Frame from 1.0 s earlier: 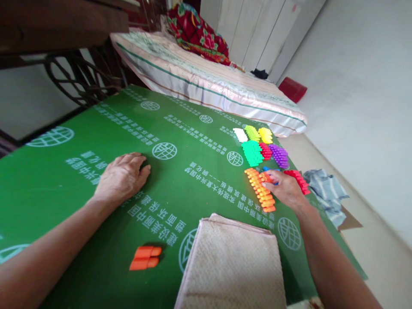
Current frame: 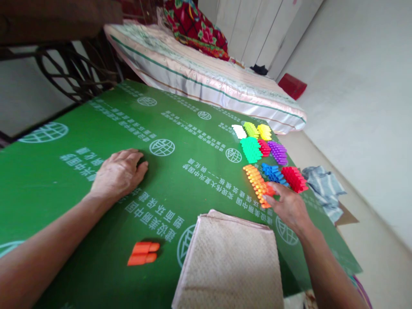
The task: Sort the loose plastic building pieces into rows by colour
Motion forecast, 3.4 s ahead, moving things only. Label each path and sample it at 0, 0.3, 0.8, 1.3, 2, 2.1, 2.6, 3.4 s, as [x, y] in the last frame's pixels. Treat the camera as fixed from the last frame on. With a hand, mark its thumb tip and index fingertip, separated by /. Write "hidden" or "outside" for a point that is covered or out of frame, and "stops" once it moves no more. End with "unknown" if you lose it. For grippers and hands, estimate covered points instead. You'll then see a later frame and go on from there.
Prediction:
pair of orange plastic building pieces: [144, 253] [144, 253] [144, 253] [144, 253] [144, 253] [160, 240] [217, 193] [258, 174]
right hand: [266, 194]/[266, 185] [266, 194]/[266, 185] [266, 195]/[266, 186] [266, 195]/[266, 186] [178, 249]/[169, 248] [140, 281]/[140, 280] [217, 198]/[210, 185] [257, 178]/[258, 169]

